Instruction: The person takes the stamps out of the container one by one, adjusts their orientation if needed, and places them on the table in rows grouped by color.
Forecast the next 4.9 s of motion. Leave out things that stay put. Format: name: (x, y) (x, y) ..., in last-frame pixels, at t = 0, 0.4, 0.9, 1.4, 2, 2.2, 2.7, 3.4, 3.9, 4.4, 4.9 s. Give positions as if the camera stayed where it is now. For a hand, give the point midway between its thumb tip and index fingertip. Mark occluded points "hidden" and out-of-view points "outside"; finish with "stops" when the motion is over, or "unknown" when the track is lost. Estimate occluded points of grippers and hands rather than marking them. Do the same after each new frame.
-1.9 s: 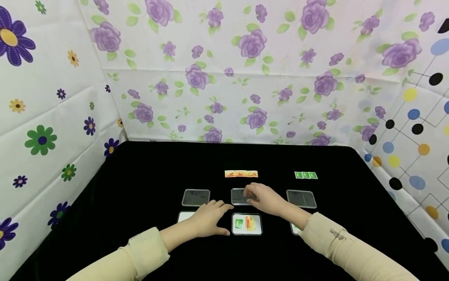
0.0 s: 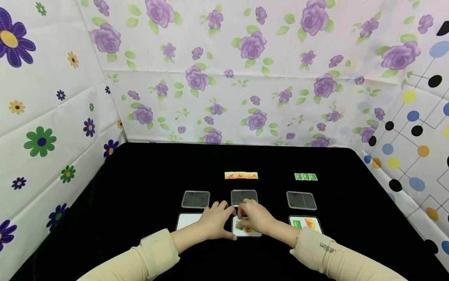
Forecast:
green postage stamp: (239, 226) (239, 226) (240, 226) (239, 225) (239, 224) (240, 224) (240, 221) (245, 207) (252, 198) (259, 193) (267, 184)
right hand: (236, 221) (236, 220) (237, 220) (237, 219) (236, 221) (237, 220) (237, 216) (242, 203) (249, 194) (256, 188) (265, 180)

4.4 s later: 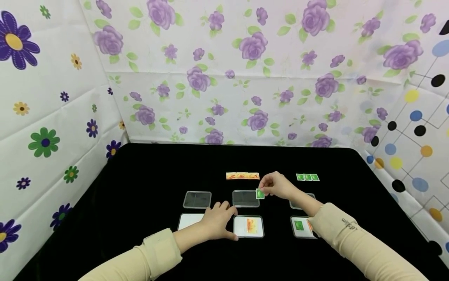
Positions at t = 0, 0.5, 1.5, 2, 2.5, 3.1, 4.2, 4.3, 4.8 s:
green postage stamp: (260, 194) (269, 184) (284, 177) (288, 177) (292, 175) stops
right hand: (258, 189) (267, 180) (281, 172) (284, 173) (289, 171) (291, 170) (284, 174) stops

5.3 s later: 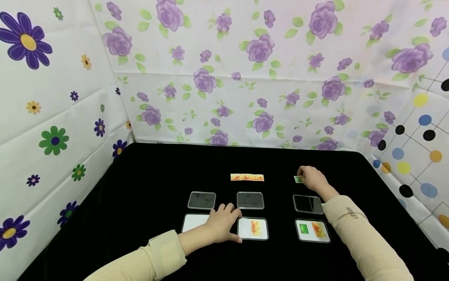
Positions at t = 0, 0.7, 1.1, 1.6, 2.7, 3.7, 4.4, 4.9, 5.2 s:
right hand: (295, 175) (297, 174) (294, 174) (289, 178) (265, 206) (254, 223) (253, 224) (254, 223) (252, 220)

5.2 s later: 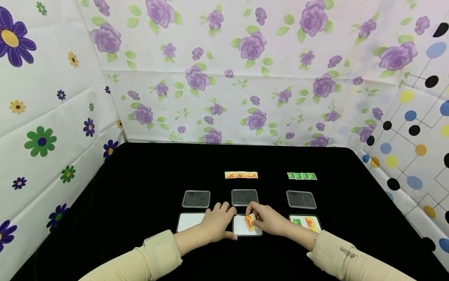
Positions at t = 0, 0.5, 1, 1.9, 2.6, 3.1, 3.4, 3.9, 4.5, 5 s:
orange postage stamp: (250, 222) (256, 213) (264, 195) (271, 183) (270, 175) (265, 175) stops
right hand: (246, 217) (250, 207) (257, 189) (267, 177) (265, 169) (261, 170) (261, 170) (259, 169) (258, 169) (262, 168)

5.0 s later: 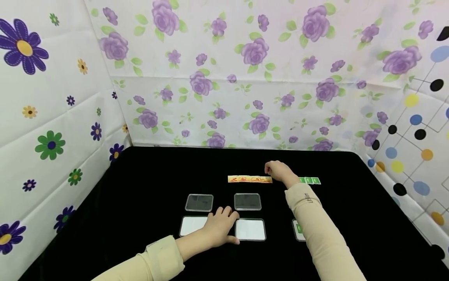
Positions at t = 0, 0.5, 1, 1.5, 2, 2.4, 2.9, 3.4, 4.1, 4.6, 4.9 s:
left hand: (236, 229) (236, 229) (236, 229) (236, 228) (238, 228) (244, 224) (261, 221) (283, 221) (300, 222) (298, 220) (295, 221)
right hand: (265, 171) (265, 173) (270, 177) (279, 179) (287, 184) (296, 191) (306, 203) (314, 212) (317, 221) (319, 226) (316, 227)

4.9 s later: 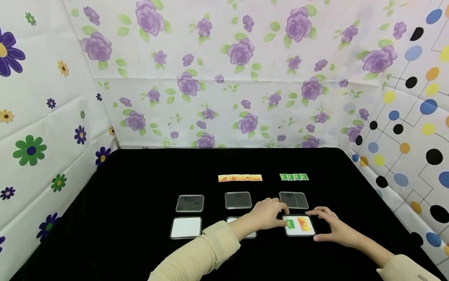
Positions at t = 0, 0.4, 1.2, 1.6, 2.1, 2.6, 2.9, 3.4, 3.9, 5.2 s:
green postage stamp: (290, 224) (290, 224) (290, 224) (290, 224) (291, 222) (292, 222) (293, 222) (290, 221) (286, 215) (276, 190)
left hand: (283, 217) (282, 217) (284, 221) (283, 222) (282, 220) (283, 218) (283, 217) (281, 214) (277, 210) (265, 183)

